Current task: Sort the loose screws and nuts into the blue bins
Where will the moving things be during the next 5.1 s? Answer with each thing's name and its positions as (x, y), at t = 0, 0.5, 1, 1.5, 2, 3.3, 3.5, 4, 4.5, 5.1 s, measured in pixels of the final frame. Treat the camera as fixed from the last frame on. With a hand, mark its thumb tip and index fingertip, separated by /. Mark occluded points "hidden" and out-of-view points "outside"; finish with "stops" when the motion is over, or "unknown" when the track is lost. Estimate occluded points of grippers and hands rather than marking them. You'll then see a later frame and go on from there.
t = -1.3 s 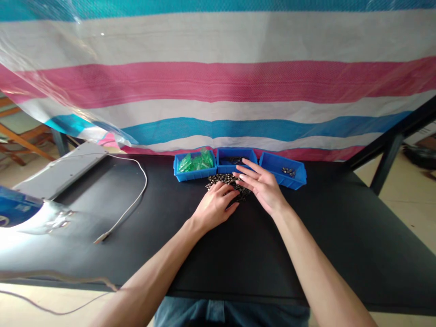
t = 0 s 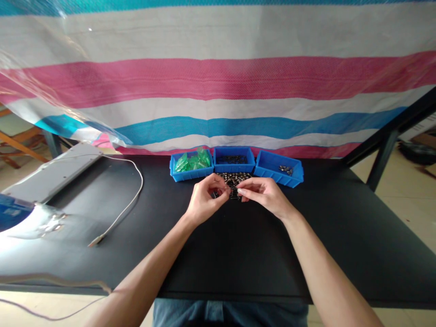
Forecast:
small black screw: hidden hidden hidden hidden hidden hidden hidden (230, 186) (233, 189) (235, 176)
left hand: (231, 192)/(226, 189) (233, 191)/(224, 189) (234, 198)/(236, 196) (229, 196)/(232, 197) (231, 188)/(222, 183) (231, 195)/(231, 197) (230, 192)/(231, 195) (230, 189)/(228, 184) (231, 189)/(227, 179) (229, 195)/(232, 191)
right hand: (238, 192)/(236, 189) (240, 188)/(236, 187) (243, 177)/(239, 165) (245, 177)/(240, 172) (240, 185)/(237, 182) (250, 175)/(243, 165) (249, 175)/(242, 168) (240, 185)/(237, 181) (234, 194)/(233, 189) (241, 183)/(240, 168)

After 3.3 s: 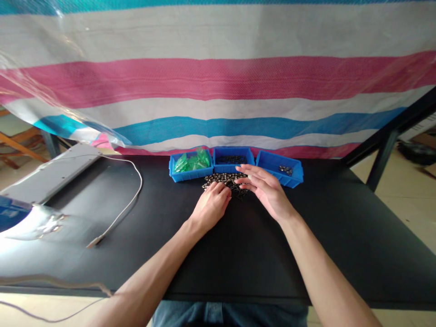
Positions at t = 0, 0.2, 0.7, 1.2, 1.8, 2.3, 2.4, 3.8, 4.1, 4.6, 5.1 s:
small black screw: hidden hidden (229, 187) (232, 190) (235, 177) hidden hidden hidden hidden hidden hidden
left hand: (230, 195)/(230, 197) (229, 193)/(230, 196) (229, 190)/(227, 185) (231, 189)/(226, 179) (229, 196)/(232, 192) (228, 193)/(230, 195) (227, 193)/(231, 194) (226, 197)/(228, 188) (219, 195)/(223, 192) (220, 192)/(224, 187) (227, 190)/(226, 182)
right hand: (249, 175)/(242, 166) (248, 176)/(241, 168) (239, 185)/(236, 182) (234, 195)/(232, 189) (240, 184)/(239, 168) (244, 179)/(240, 168) (244, 178)/(241, 170) (237, 184)/(234, 186) (243, 180)/(239, 168) (244, 180)/(239, 174) (235, 192)/(233, 188)

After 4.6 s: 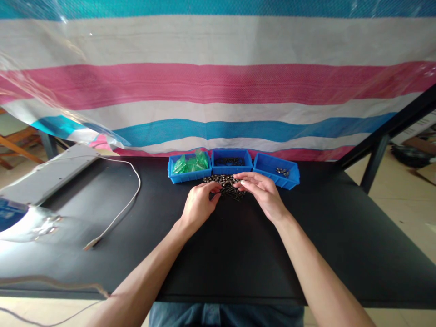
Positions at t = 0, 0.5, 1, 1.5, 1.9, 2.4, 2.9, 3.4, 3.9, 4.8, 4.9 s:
left hand: (218, 194)/(223, 189) (225, 191)/(224, 184) (229, 194)/(227, 184) (217, 196)/(223, 195) (216, 193)/(224, 190) (223, 182)/(219, 191) (227, 185)/(225, 196) (219, 195)/(222, 191) stops
right hand: (242, 182)/(237, 176) (233, 193)/(231, 190) (234, 193)/(231, 190) (240, 181)/(237, 170) (240, 182)/(235, 175) (231, 193)/(230, 183) (230, 194)/(229, 190) (241, 181)/(243, 159) (241, 180)/(239, 168) (232, 193)/(227, 191) (231, 193)/(227, 192)

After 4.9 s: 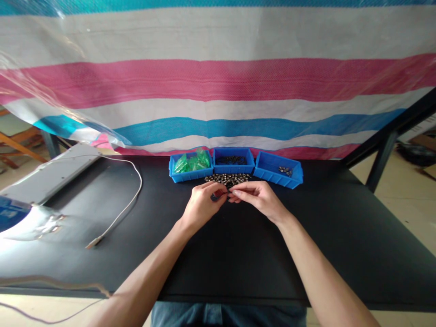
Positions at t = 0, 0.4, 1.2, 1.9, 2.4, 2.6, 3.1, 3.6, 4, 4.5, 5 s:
small black screw: hidden hidden hidden (222, 184) (229, 185) (230, 188) hidden hidden hidden hidden hidden
left hand: (224, 193)/(228, 193) (226, 196)/(228, 191) (220, 194)/(224, 194) (219, 185)/(225, 184) (227, 188)/(228, 183) (227, 190)/(229, 185) (216, 192)/(219, 192) (221, 189)/(224, 191) (229, 186)/(228, 188) (232, 188)/(231, 189) (216, 192)/(221, 191)
right hand: (233, 192)/(229, 191) (236, 189)/(235, 194) (242, 180)/(238, 170) (243, 180)/(239, 170) (235, 190)/(231, 182) (236, 190)/(231, 187) (248, 176)/(245, 163) (246, 177)/(241, 171) (239, 186)/(234, 184) (239, 189)/(233, 187) (247, 178)/(243, 163)

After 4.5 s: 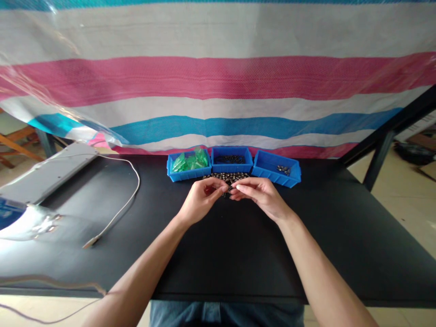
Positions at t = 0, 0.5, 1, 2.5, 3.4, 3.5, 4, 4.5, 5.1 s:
small black screw: hidden hidden hidden hidden (223, 185) (224, 185) (227, 187) (233, 181) hidden
left hand: (230, 186)/(229, 188) (215, 191)/(220, 189) (221, 192)/(223, 190) (222, 195)/(225, 189) (221, 186)/(221, 185) (222, 187)/(221, 183) (223, 189)/(220, 187) (220, 195)/(225, 188) (216, 186)/(219, 188)
right hand: (237, 187)/(231, 186) (245, 177)/(241, 162) (243, 177)/(238, 170) (234, 187)/(232, 190) (233, 186)/(230, 182) (232, 188)/(229, 185) (231, 189)/(227, 186) (235, 181)/(232, 181) (242, 176)/(238, 166)

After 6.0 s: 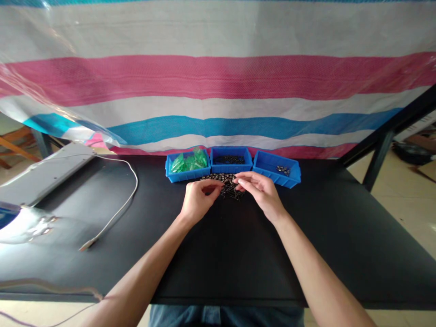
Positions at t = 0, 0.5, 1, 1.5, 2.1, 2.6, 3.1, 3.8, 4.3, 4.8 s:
small black screw: (223, 185) (227, 187) (232, 190) hidden hidden hidden hidden hidden hidden hidden
left hand: (219, 187)/(224, 185) (225, 186)/(224, 186) (225, 194)/(224, 188) (211, 193)/(220, 191) (223, 184)/(222, 184) (222, 187)/(224, 184) (221, 192)/(222, 195) (223, 189)/(222, 188) (226, 190)/(221, 186) (225, 196)/(228, 192)
right hand: (239, 180)/(235, 176) (230, 192)/(229, 185) (234, 190)/(233, 184) (242, 179)/(240, 163) (229, 191)/(227, 183) (236, 181)/(233, 182) (244, 179)/(237, 166) (236, 184)/(231, 179) (232, 191)/(229, 187) (240, 182)/(243, 157)

